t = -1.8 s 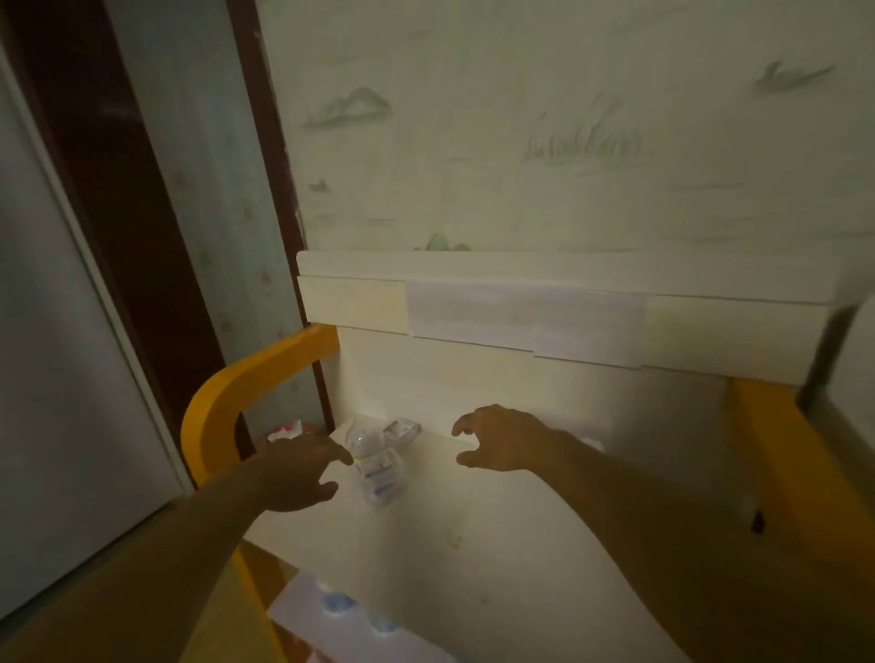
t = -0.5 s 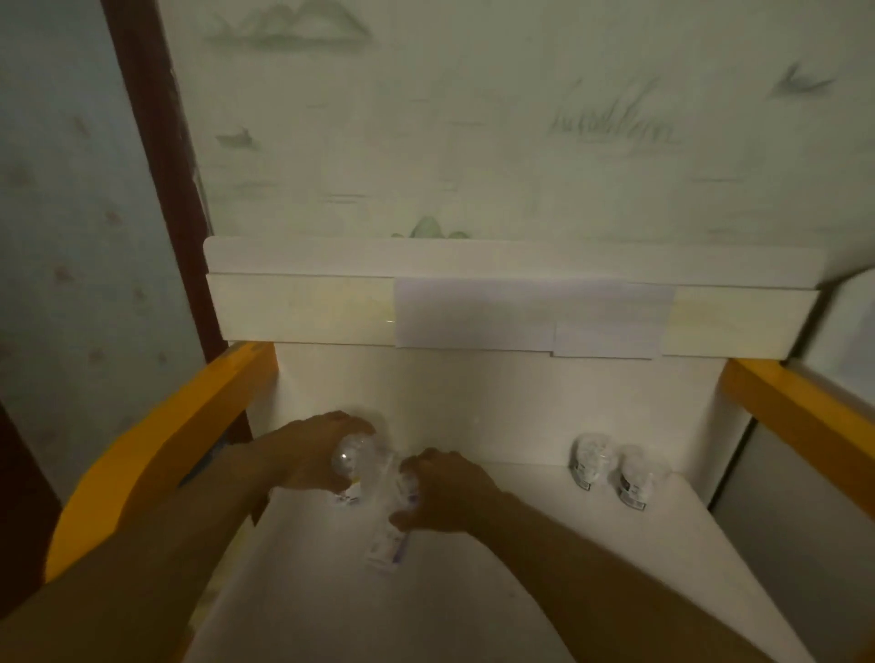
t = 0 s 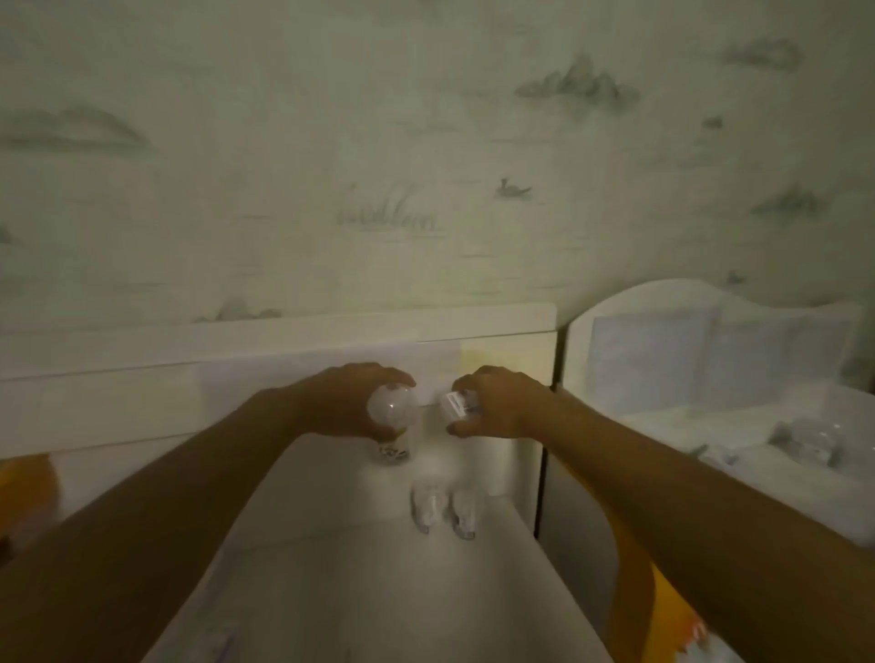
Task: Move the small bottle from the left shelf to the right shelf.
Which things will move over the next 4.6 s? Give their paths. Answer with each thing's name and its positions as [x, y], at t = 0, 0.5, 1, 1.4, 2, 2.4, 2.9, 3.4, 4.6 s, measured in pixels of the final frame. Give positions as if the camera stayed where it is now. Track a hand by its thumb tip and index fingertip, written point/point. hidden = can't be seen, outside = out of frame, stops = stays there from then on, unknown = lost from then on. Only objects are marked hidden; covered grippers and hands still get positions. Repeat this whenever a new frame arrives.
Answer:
round clear bottle with colored label: [391, 417] [665, 391] [746, 453] [730, 459] [748, 475] [742, 476] [842, 461] [837, 448] hidden
small clear box with blue-white label: [458, 405] [767, 388] [846, 451] [831, 435] [781, 469] [774, 474] hidden hidden hidden
left hand: [403, 435]/[416, 378] [682, 412]/[686, 351] [755, 469]/[758, 423] [737, 466]/[741, 428] [759, 486]/[744, 451] [756, 489]/[738, 452] [862, 477]/[835, 438] [840, 457]/[826, 425] [543, 430]/[528, 409]
right hand: [446, 428]/[454, 390] [726, 412]/[714, 367] [818, 473]/[802, 437] [813, 453]/[805, 423] [773, 491]/[750, 462] [765, 501]/[739, 461] [865, 454]/[845, 438] outside [629, 396]/[604, 376]

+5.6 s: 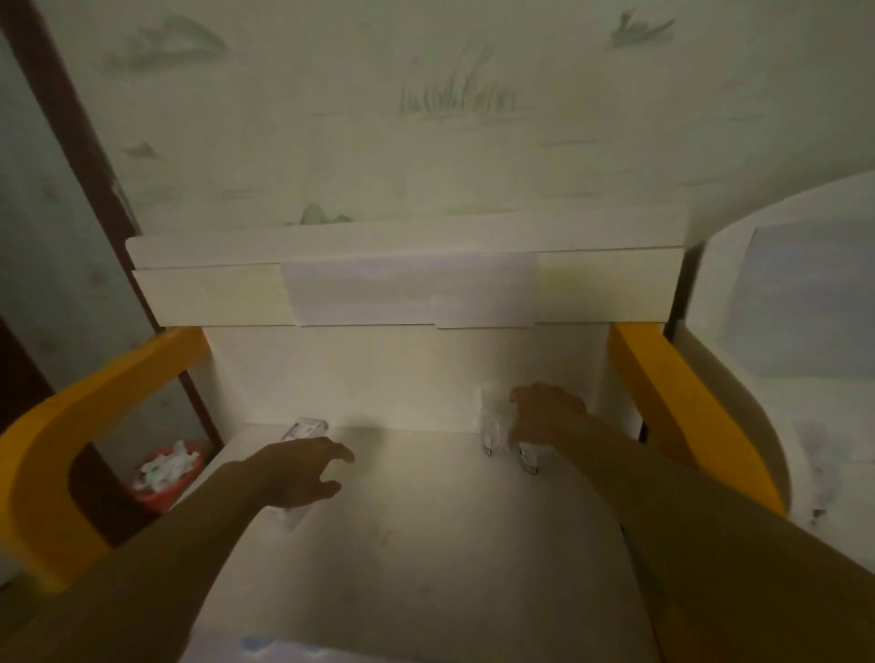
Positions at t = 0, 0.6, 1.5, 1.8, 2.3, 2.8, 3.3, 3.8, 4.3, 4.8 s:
small clear box with blue-white label: [290, 513] [301, 490] [427, 401] [711, 367] outside outside outside outside outside outside
small clear bottle with black label: [530, 451] [516, 455] [566, 413] [845, 379] outside outside [853, 480] outside hidden hidden
left hand: [344, 481]/[357, 452] [313, 510]/[317, 464] [457, 434]/[481, 382] [690, 389]/[724, 319] outside outside [844, 425]/outside outside outside outside
right hand: [510, 440]/[514, 403] [509, 475]/[518, 422] [545, 428]/[560, 356] [794, 400]/[810, 309] outside outside [834, 504]/[818, 446] outside outside outside

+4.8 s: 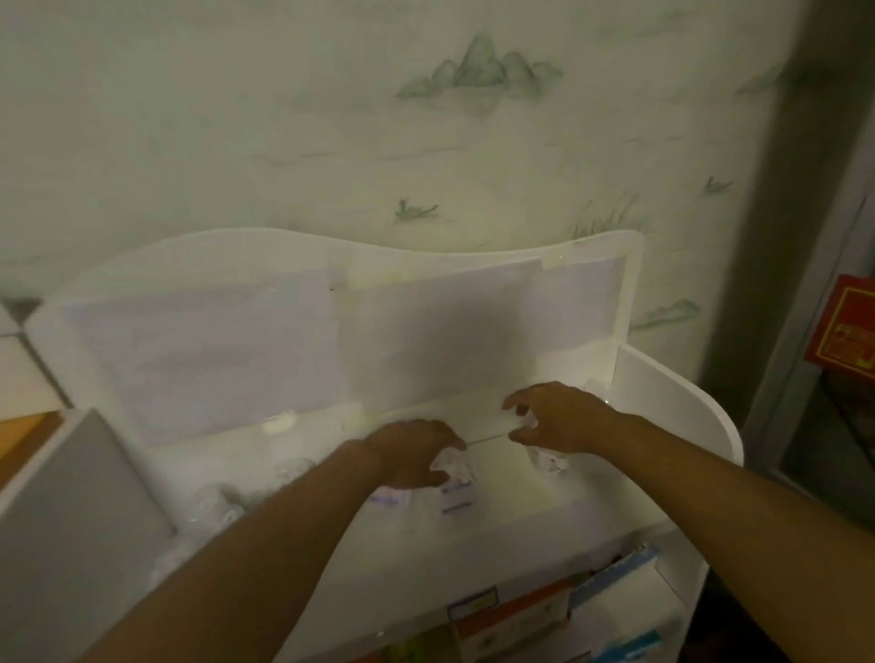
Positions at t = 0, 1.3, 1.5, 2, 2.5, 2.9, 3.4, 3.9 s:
small clear bottle with black label: outside outside outside outside outside outside outside [103, 615]
left hand: [451, 472]/[467, 437] outside outside outside outside outside outside outside/[45, 484]
right hand: [504, 434]/[500, 400] outside outside outside outside outside outside [59, 614]/[153, 475]

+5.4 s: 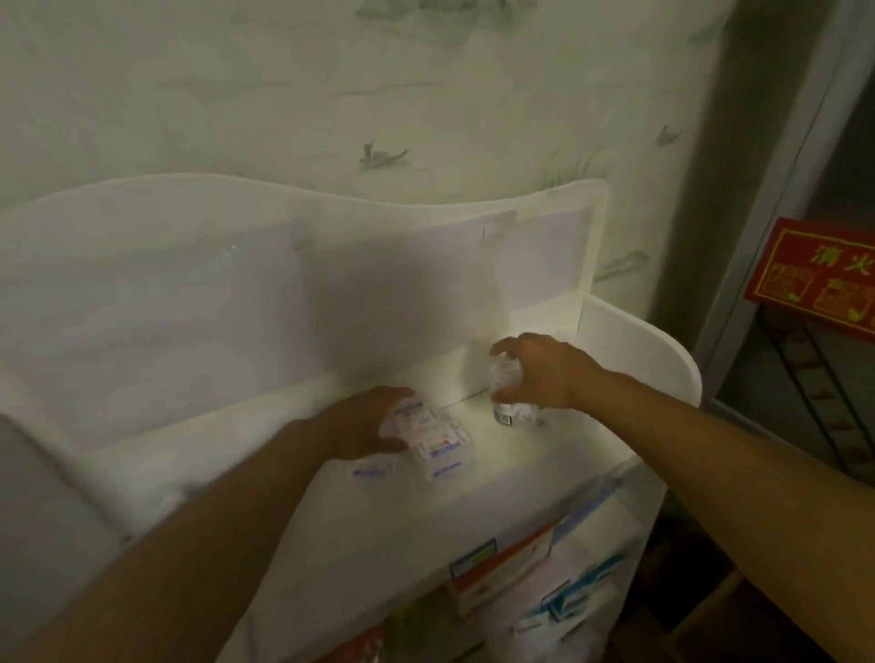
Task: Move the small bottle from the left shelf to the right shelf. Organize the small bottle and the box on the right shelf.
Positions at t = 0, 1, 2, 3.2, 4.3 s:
small clear box with blue-white label: [448, 468] [448, 468] hidden [435, 442] [466, 429]
small clear box with blue-white label: [442, 443] [442, 443] hidden [406, 440] hidden
small clear box with blue-white label: [407, 420] [378, 450] [378, 450] [402, 422] [375, 433]
small clear bottle with black label: [509, 390] [197, 617] [179, 617] stops
left hand: [407, 444]/[411, 388] [115, 635]/[149, 567] [263, 543]/[289, 497] [391, 477]/[378, 409] [505, 369]/[489, 327]
right hand: [489, 399]/[490, 350] [184, 648]/[177, 566] [326, 531]/[332, 471] [408, 472]/[403, 411] [543, 365]/[539, 327]

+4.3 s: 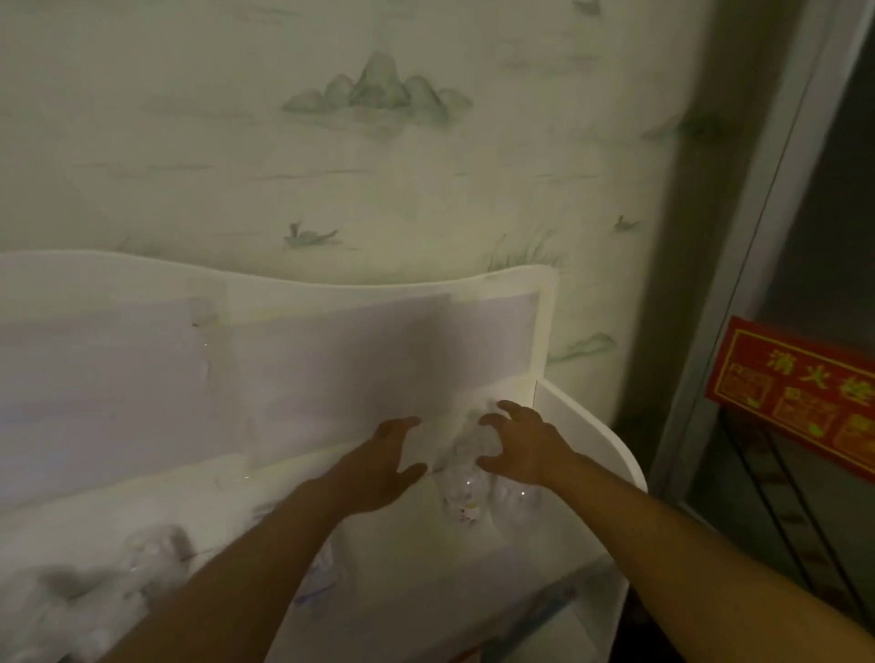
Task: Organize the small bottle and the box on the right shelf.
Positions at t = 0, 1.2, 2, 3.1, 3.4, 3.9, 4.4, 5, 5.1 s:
round clear bottle with colored label: [465, 495] [416, 546] [385, 543] [385, 543] [385, 543] [385, 543] [385, 543] [406, 532] [440, 512]
round clear bottle with colored label: [518, 503] [481, 523] [461, 516] [516, 452] [516, 437] stops
round clear bottle with dark label: [485, 435] [436, 478] [412, 472] [465, 463] [470, 460] [477, 461] [474, 459] stops
round clear bottle with colored label: [453, 458] [404, 465] [374, 471] [372, 472] [371, 472] [371, 472] [374, 489] [376, 495] [397, 497]
left hand: [427, 462]/[420, 412] [427, 536]/[417, 445] [419, 498]/[385, 448] [474, 472]/[466, 428] [481, 459]/[469, 412] [494, 456]/[473, 411] [366, 479]/[392, 452] [382, 511]/[395, 458] [399, 516]/[413, 458]
right hand: [474, 459]/[480, 413] [422, 501]/[420, 456] [425, 482]/[429, 442] [509, 466]/[513, 420] [511, 453]/[509, 406] [512, 454]/[513, 404] [405, 482]/[400, 452] [403, 555]/[398, 486] [436, 535]/[427, 464]

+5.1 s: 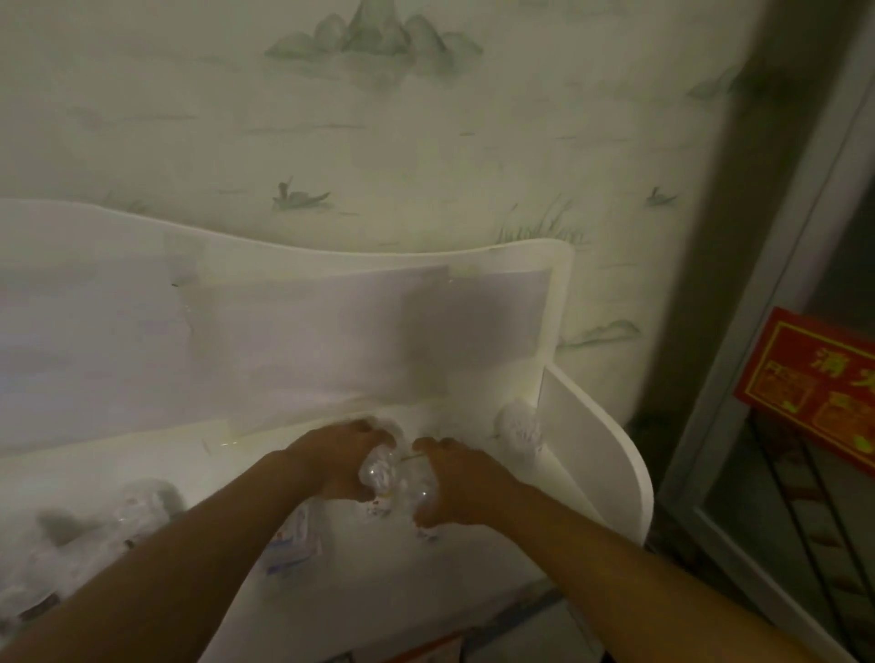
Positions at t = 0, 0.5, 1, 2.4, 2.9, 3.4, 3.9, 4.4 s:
round clear bottle with colored label: [420, 495] [538, 468] [545, 477] [548, 484] stops
small clear box with blue-white label: [291, 554] [291, 554] [291, 554] [291, 554] [291, 554] [273, 551] [231, 576] [240, 577]
small clear box with blue-white label: hidden hidden hidden hidden [270, 525] [260, 528] [217, 560] [158, 595]
small clear box with blue-white label: [291, 528] [291, 528] [291, 528] [291, 528] [239, 500] [235, 502] [192, 541] [181, 553]
round clear bottle with colored label: [381, 476] [473, 497] [492, 496] [477, 499] stops
left hand: [380, 496]/[401, 437] [484, 512]/[485, 448] [497, 515]/[497, 446] [387, 452]/[386, 421] [270, 531]/[266, 460] [276, 534]/[266, 482] [228, 571]/[215, 513] [199, 581]/[235, 516]
right hand: [415, 519]/[415, 445] [533, 485]/[534, 430] [541, 491]/[536, 436] [424, 418]/[421, 390] [256, 552]/[288, 473] [240, 578]/[266, 499] [188, 631]/[223, 539] [235, 610]/[247, 539]

